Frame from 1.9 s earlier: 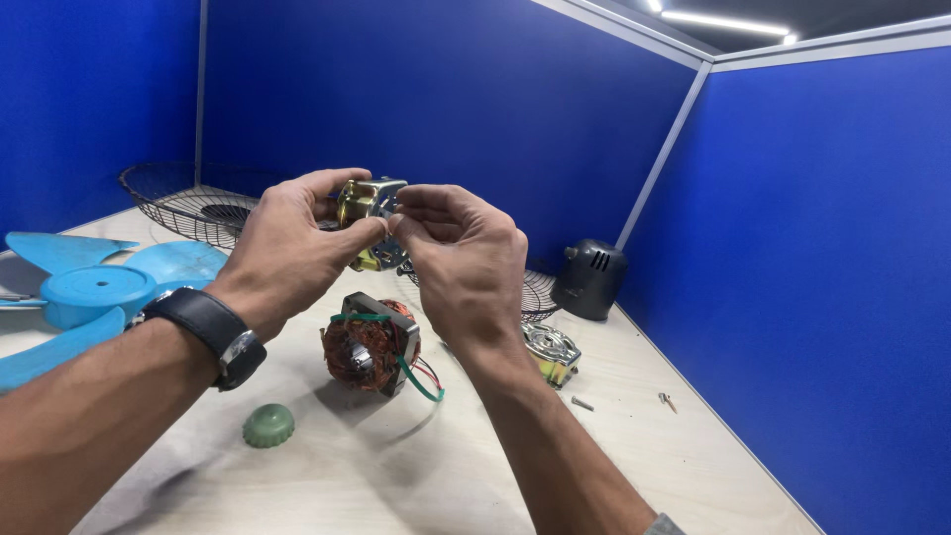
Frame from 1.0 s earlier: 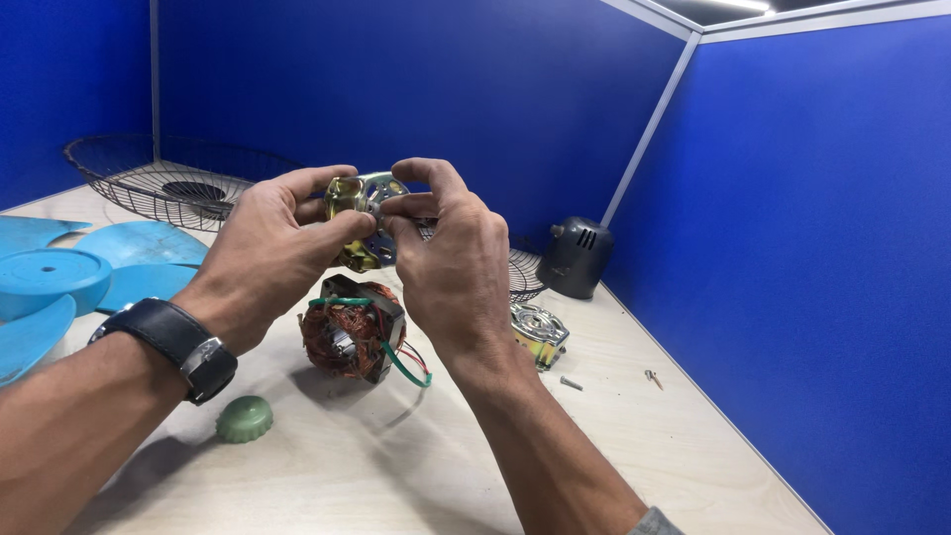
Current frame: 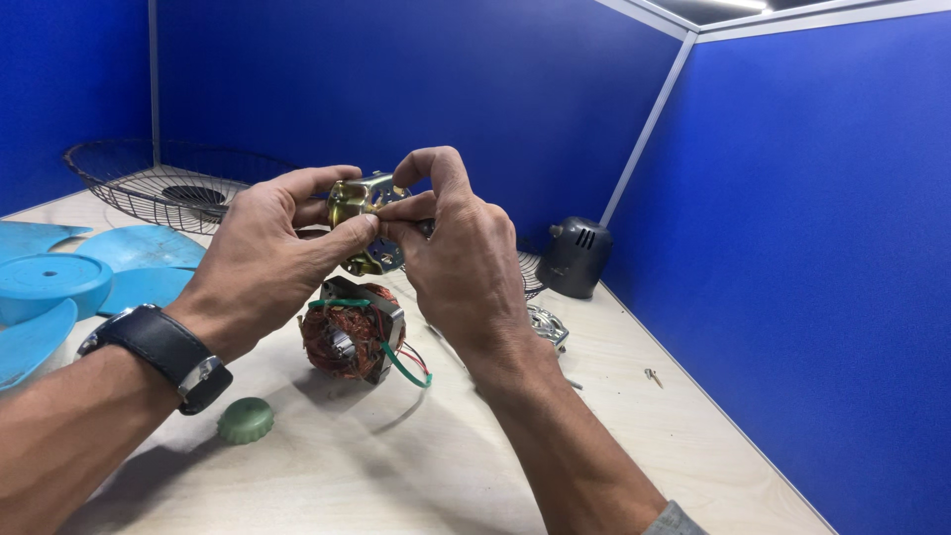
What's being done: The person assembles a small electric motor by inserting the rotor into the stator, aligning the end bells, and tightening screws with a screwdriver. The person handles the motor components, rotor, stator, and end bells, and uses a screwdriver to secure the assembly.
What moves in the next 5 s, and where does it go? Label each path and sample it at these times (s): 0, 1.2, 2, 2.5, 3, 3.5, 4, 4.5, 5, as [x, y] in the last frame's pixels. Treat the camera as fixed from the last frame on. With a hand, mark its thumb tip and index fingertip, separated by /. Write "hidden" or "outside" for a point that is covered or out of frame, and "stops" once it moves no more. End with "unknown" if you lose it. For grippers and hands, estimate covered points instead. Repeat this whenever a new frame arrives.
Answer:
gold end bell with link arm: [367, 220] [366, 224] [382, 229] [386, 234] [399, 233] [374, 229] [360, 229] stops
black-handled screwdriver: hidden [495, 390] [495, 390] [495, 390] [495, 390] [495, 390] [511, 344] [474, 302] [475, 303]
left hand: [367, 226]/[358, 179] [373, 240]/[361, 187] [385, 246]/[382, 185] [391, 254]/[390, 191] [395, 252]/[397, 186] [378, 233]/[363, 178] [359, 234]/[350, 183] [353, 240]/[343, 187] [356, 245]/[351, 188]
right hand: [391, 212]/[402, 175] [397, 214]/[408, 190] [406, 219]/[455, 201] [402, 230]/[450, 196] [413, 234]/[444, 209] [464, 283]/[495, 283] [499, 351]/[510, 358] [474, 325]/[478, 300] [474, 323]/[476, 308]

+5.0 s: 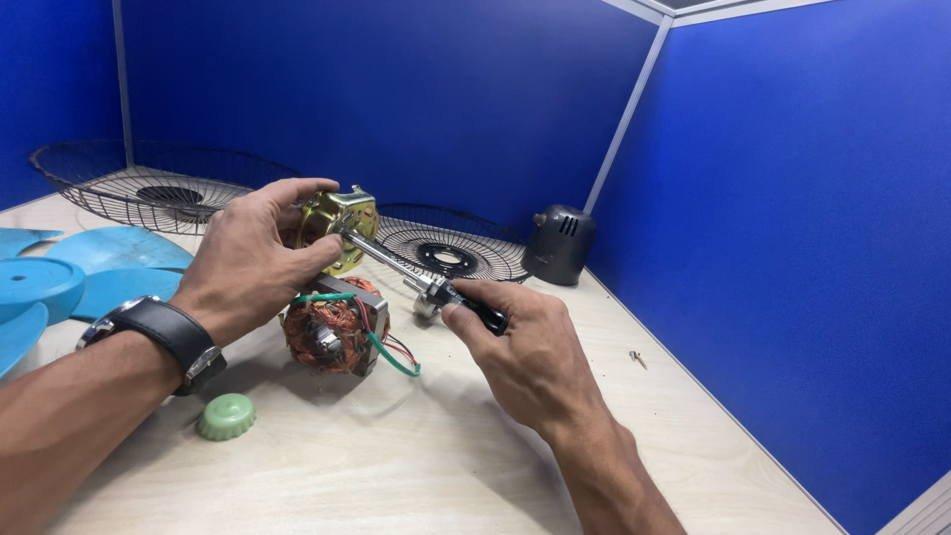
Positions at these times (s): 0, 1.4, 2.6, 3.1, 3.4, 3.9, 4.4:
black-handled screwdriver: [449, 294] [432, 306] [435, 314] [439, 314] [434, 306] stops
right hand: [454, 315]/[457, 301] [444, 321]/[453, 343] [430, 329]/[438, 320] [416, 323]/[435, 302] [442, 313]/[444, 324] [409, 331]/[436, 291] [424, 319]/[434, 307]

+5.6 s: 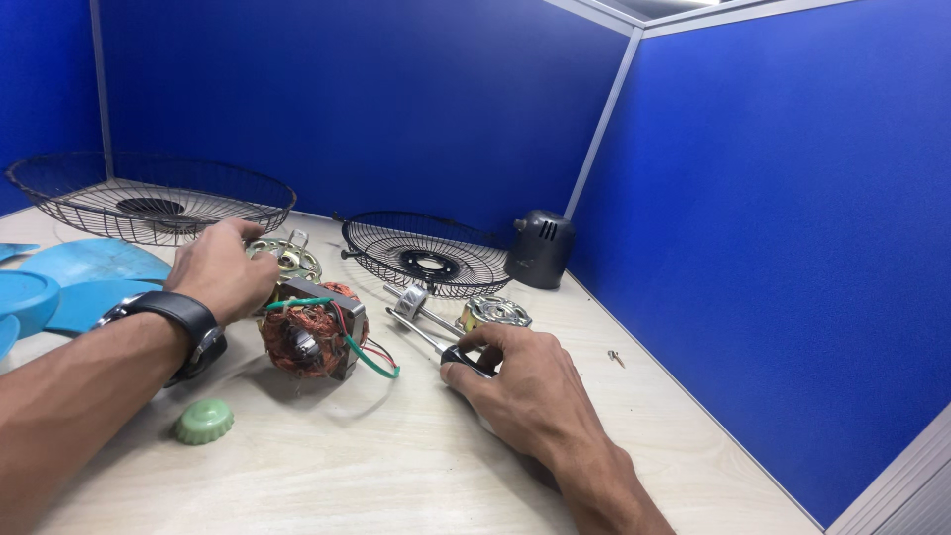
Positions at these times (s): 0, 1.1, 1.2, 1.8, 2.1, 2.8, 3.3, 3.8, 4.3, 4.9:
gold end bell with link arm: [285, 263] [272, 283] stops
black-handled screwdriver: [461, 361] [489, 394] stops
copper-wound stator: [314, 330] [314, 330] [314, 330] [328, 323] [321, 321] [317, 315] [320, 263] [314, 243] [372, 283] [369, 283]
silver rotor with shaft: [410, 302] [410, 302] [410, 302] [402, 321] [409, 318] [439, 290] [453, 254] [450, 253] [514, 226] [429, 251]
left hand: [265, 259]/[254, 230] [239, 195]/[244, 160] [232, 191]/[239, 168] [376, 349]/[313, 281] [333, 360]/[296, 271] [334, 376]/[321, 276] [315, 312]/[293, 223] [301, 204]/[321, 222] [383, 320]/[377, 269] [390, 323]/[356, 253]
right hand: [444, 376]/[459, 358] [467, 303]/[480, 287] [469, 297]/[475, 278] [393, 355]/[416, 300] [396, 340]/[420, 306] [430, 308]/[440, 279] [458, 260]/[432, 250] [441, 261]/[429, 246] [501, 226]/[498, 225] [413, 264]/[436, 238]

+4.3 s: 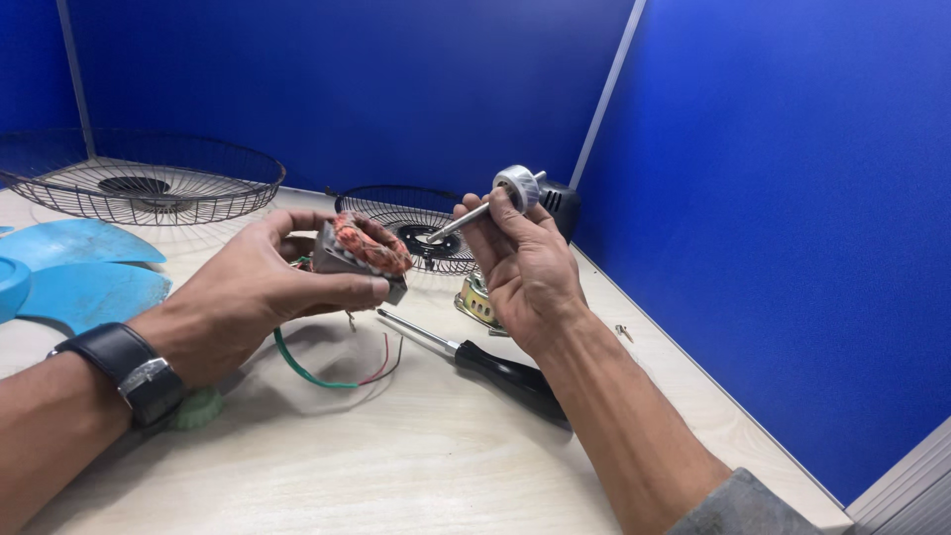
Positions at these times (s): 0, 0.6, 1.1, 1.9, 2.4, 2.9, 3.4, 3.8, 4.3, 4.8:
copper-wound stator: [361, 257] [362, 258] [344, 263] [367, 272] [368, 258] [414, 271] [415, 263] [388, 278] [324, 290] [356, 305]
silver rotor with shaft: [513, 190] [429, 220] [402, 270] [406, 271] [384, 258] [361, 244] [363, 241] [366, 230] [331, 245] [364, 264]
left hand: [375, 296]/[369, 244] [383, 300]/[347, 227] [371, 320]/[332, 207] [386, 327]/[352, 229] [376, 320]/[359, 198] [350, 237]/[328, 210] [354, 220]/[370, 257] [359, 192]/[380, 218] [342, 211]/[353, 222] [369, 232]/[382, 229]
right hand: [499, 196]/[496, 195] [406, 238]/[431, 211] [436, 254]/[420, 265] [398, 266]/[378, 271] [390, 260]/[410, 221] [402, 274]/[409, 254] [402, 278]/[433, 234] [373, 304]/[379, 269] [405, 329]/[408, 272] [365, 352]/[380, 232]

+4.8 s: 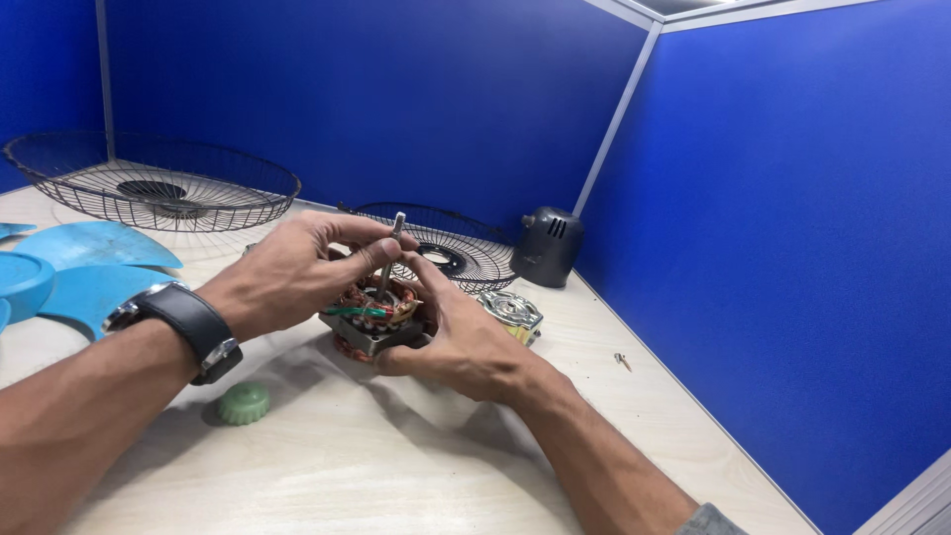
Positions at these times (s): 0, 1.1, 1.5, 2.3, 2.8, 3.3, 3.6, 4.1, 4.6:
gold-silver end bell: [511, 317] [511, 317] [511, 317] [502, 318] [500, 320] [501, 312] [502, 272] [489, 269] [480, 233]
left hand: [392, 250]/[402, 247] [379, 342]/[374, 265] [364, 333]/[344, 264] [310, 271]/[305, 237] [340, 332]/[337, 295] [306, 297]/[310, 262] [338, 259]/[341, 253] [342, 260]/[335, 278] [332, 255]/[318, 261]
right hand: [384, 364]/[400, 249] [393, 360]/[415, 268] [377, 363]/[421, 286] [498, 339]/[523, 286] [488, 340]/[524, 287] [490, 327]/[521, 276] [497, 282]/[518, 261] [487, 274]/[500, 255] [484, 242]/[498, 217]

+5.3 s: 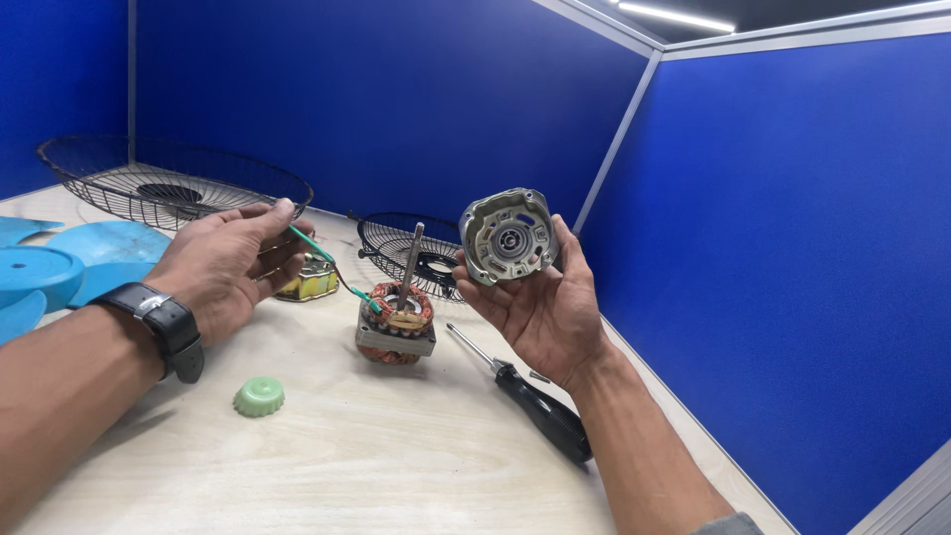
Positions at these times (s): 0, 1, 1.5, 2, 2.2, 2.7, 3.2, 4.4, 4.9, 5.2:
gold-silver end bell: [507, 236] [500, 258] [502, 261] [479, 255] [466, 253] [422, 232] [426, 230] [423, 227] [423, 228] [425, 241]
left hand: [282, 205]/[279, 213] [396, 359]/[387, 288] [399, 359]/[358, 311] [398, 322]/[373, 244] [406, 296]/[390, 204] [403, 227]/[402, 186] [380, 213]/[393, 207] [368, 208]/[394, 219] [371, 211]/[395, 220] [370, 220]/[392, 236]
right hand: [562, 224]/[473, 240] [530, 235]/[478, 255] [560, 218]/[472, 250] [467, 230]/[468, 255] [457, 221]/[451, 250] [426, 272]/[448, 206] [412, 263]/[456, 212] [406, 266]/[456, 212] [409, 265]/[458, 216] [413, 270]/[457, 224]

